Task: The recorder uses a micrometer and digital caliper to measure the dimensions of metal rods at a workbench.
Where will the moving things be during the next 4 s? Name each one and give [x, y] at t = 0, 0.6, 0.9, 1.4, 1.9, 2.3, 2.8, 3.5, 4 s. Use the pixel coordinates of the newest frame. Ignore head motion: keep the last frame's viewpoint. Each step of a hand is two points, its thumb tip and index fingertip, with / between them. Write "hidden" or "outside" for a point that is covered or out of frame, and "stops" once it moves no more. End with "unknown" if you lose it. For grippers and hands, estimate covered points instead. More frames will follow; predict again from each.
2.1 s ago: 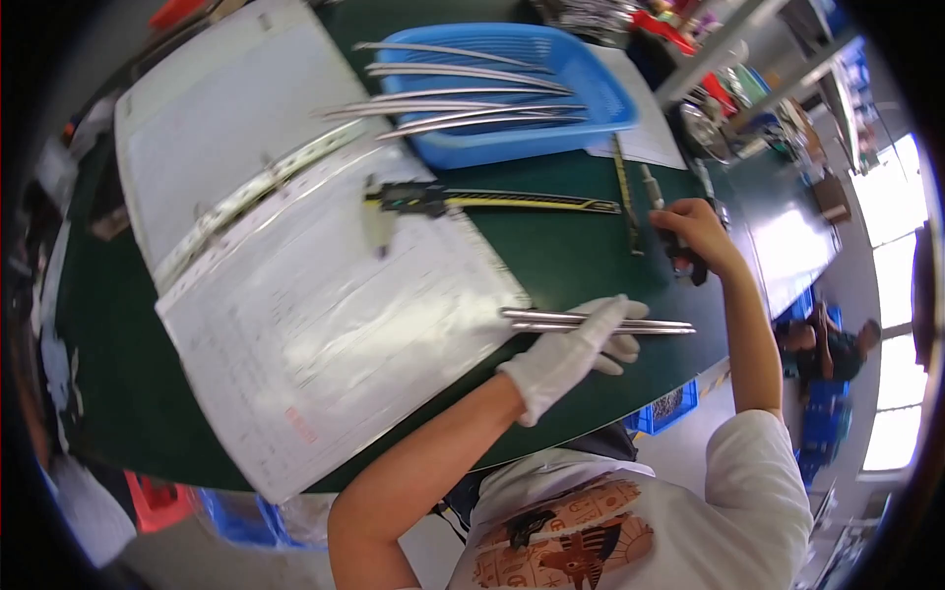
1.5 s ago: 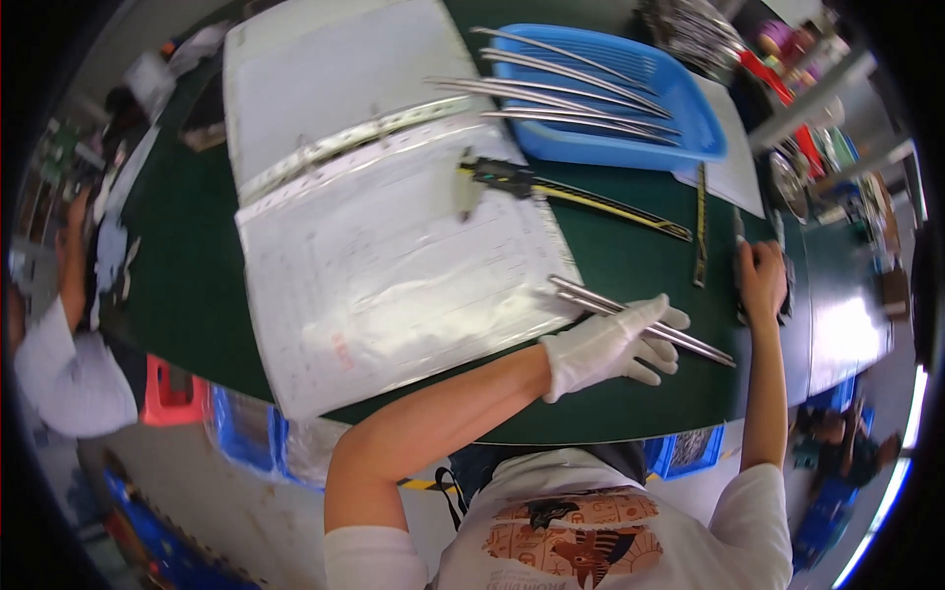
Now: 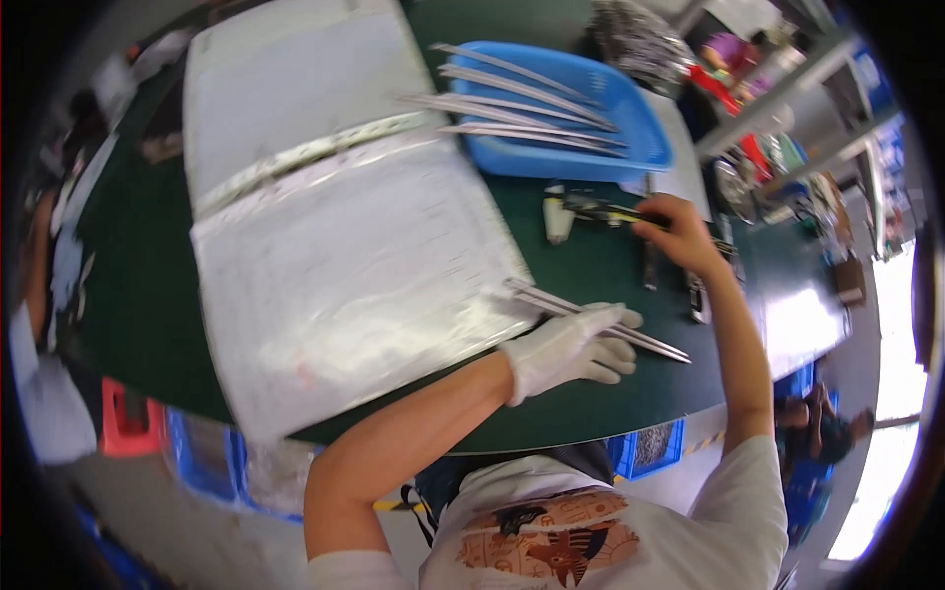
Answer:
gray digital micrometer: [697, 289] [697, 289] [697, 289] [697, 289] [697, 289] [697, 289] [697, 289] [697, 289] [678, 271]
black and yellow digital caliper: [616, 215] [613, 221] [600, 209] [592, 207] stops
small bunch of steel rods: [598, 320] [610, 321] [616, 319] [608, 329] [608, 352] [607, 350] [608, 346] [493, 117] hidden
left hand: [618, 308]/[633, 326] [628, 299]/[646, 330] [633, 300]/[650, 329] [626, 307]/[643, 335] [638, 342]/[646, 358] [638, 336]/[643, 361] [628, 327]/[639, 351] [469, 91]/[498, 106] [431, 60]/[445, 97]
right hand: [637, 229]/[640, 213] [632, 229]/[634, 215] [621, 215]/[620, 201] [615, 210]/[611, 196] [551, 271]/[556, 270] [512, 287]/[537, 296] [585, 266]/[584, 285] [720, 268]/[714, 271] [676, 292]/[692, 262]

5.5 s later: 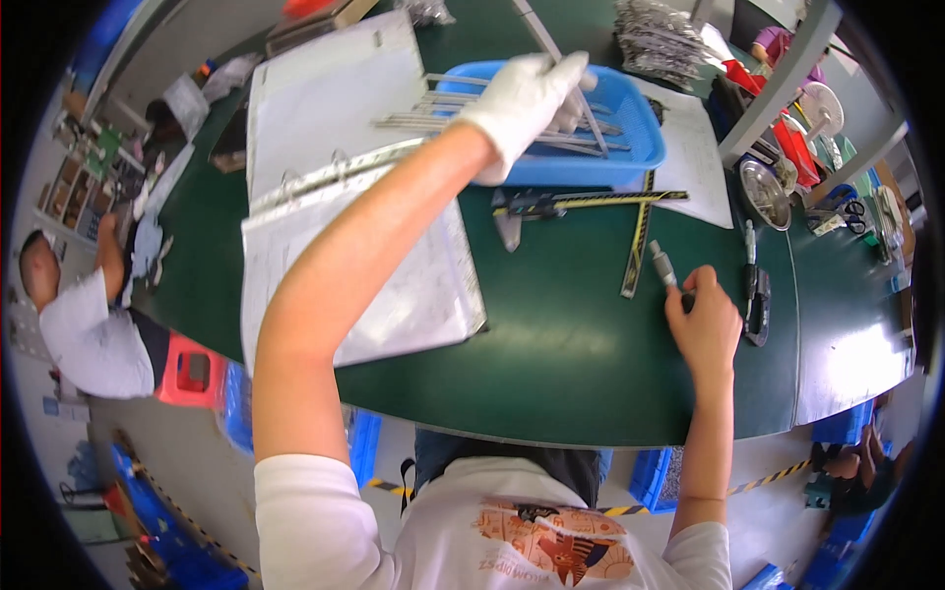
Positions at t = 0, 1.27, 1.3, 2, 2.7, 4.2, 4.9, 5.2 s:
gray digital micrometer: [682, 296] [637, 295] [634, 290] [650, 303] [609, 320] [602, 326] stops
steel rod: [561, 66] [238, 251] [240, 253] [472, 265] [476, 286] [479, 293] [485, 298] [477, 304]
left hand: [580, 62]/[586, 94] [265, 227]/[300, 279] [277, 230]/[313, 276] [489, 254]/[504, 292] [482, 267]/[501, 314] [494, 279]/[506, 326] [481, 274]/[498, 314] [484, 288]/[498, 325]
right hand: [674, 293]/[692, 290] [679, 268]/[622, 244] [676, 265]/[619, 239] [695, 256]/[629, 287] [653, 268]/[585, 313] [639, 275]/[577, 312] stops

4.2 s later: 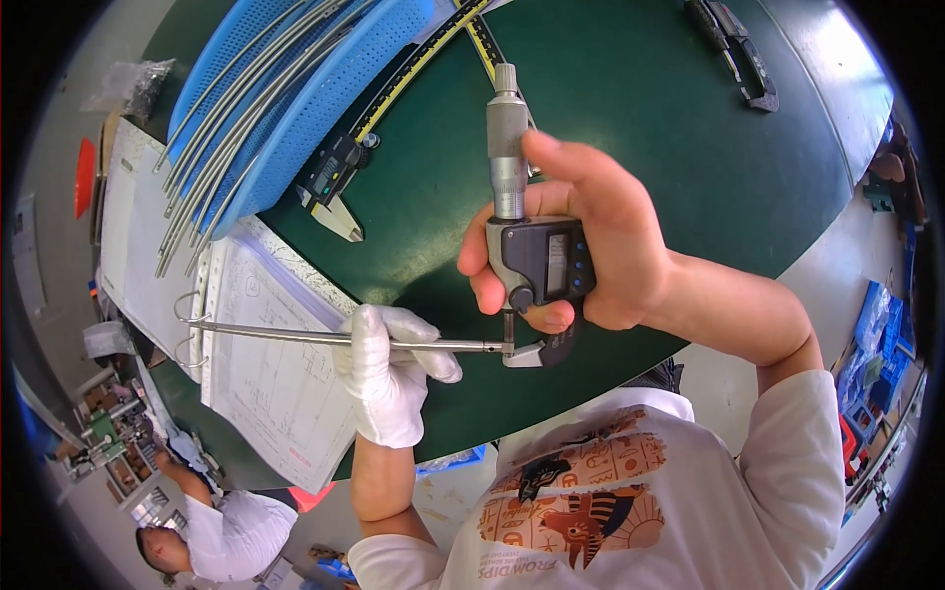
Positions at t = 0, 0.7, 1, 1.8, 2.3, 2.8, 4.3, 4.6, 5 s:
steel rod: [351, 339] [359, 342] [362, 347] [370, 354] [367, 354] [374, 356] [393, 357] [409, 354] [410, 356]
left hand: [351, 309]/[416, 334] [332, 323]/[389, 341] [354, 325]/[408, 338] [325, 332]/[384, 349] [336, 331]/[396, 348] [324, 337]/[387, 349] [338, 339]/[405, 353] [358, 331]/[423, 349] [336, 342]/[409, 352]

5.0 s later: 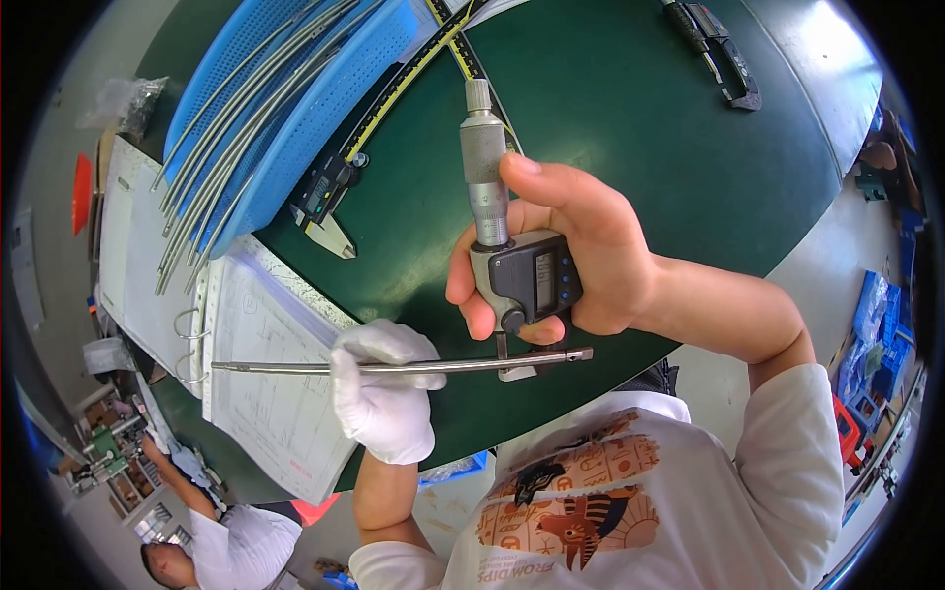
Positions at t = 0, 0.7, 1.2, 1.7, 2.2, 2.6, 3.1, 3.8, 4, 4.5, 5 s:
steel rod: [403, 367] [423, 367] [442, 364] [449, 364] [459, 363] [473, 361] [486, 363] [506, 361] [508, 358] [524, 358] [534, 355]
left hand: [331, 355]/[402, 363] [345, 349]/[416, 358] [355, 344]/[427, 359] [339, 343]/[409, 360] [354, 344]/[428, 359] [346, 340]/[418, 358] [356, 343]/[438, 361] [350, 339]/[436, 361] [350, 338]/[437, 359] [338, 336]/[426, 365] [331, 336]/[414, 363]

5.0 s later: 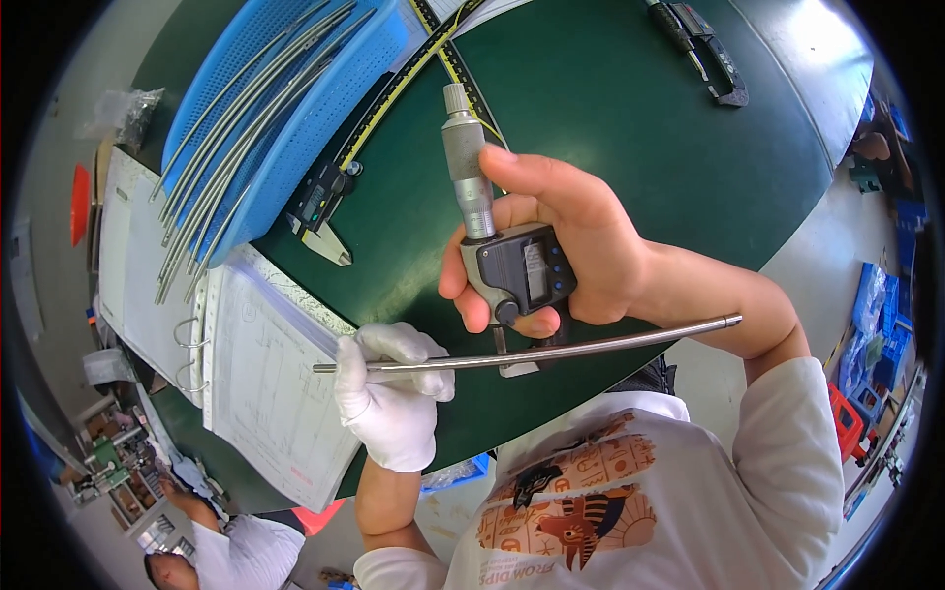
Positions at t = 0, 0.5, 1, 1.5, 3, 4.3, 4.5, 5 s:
gray digital micrometer: [508, 263] [509, 266] [510, 265] [506, 266] [511, 273] [503, 283] stops
steel rod: [529, 355] [543, 355] [556, 352] [573, 352] [599, 352] [614, 354] [614, 355] [639, 352]
left hand: [329, 341]/[411, 366] [353, 340]/[439, 364] [348, 335]/[433, 363] [357, 335]/[442, 361] [418, 344]/[460, 384] [437, 363]/[472, 380] [436, 354]/[470, 377] [466, 350]/[501, 347]
right hand: [493, 143]/[457, 295] [491, 151]/[452, 290] [492, 149]/[455, 294] [484, 163]/[461, 297] [491, 153]/[454, 308] [478, 175]/[454, 316] [482, 169]/[451, 315] [473, 182]/[453, 322]

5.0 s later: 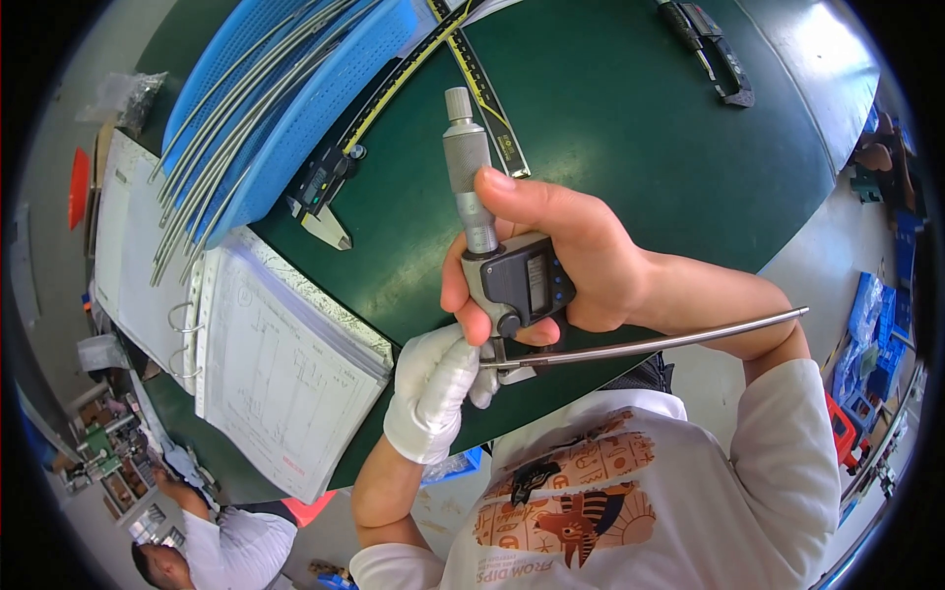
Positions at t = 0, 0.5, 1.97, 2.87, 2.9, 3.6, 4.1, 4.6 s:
steel rod: [642, 347] [651, 344] [663, 350] [103, 281] [105, 276] [230, 153] [257, 150] hidden
left hand: [466, 339]/[502, 338] [473, 337]/[496, 358] [483, 355]/[536, 340] [148, 394]/[192, 417] [147, 383]/[189, 407] [171, 247]/[214, 255] [152, 254]/[163, 260] [97, 136]/[115, 129]
right hand: [481, 165]/[455, 309] [490, 160]/[454, 306] [495, 167]/[451, 321] [488, 168]/[457, 282] [488, 167]/[457, 281] [492, 163]/[461, 279] [488, 170]/[454, 282] [483, 174]/[445, 284]

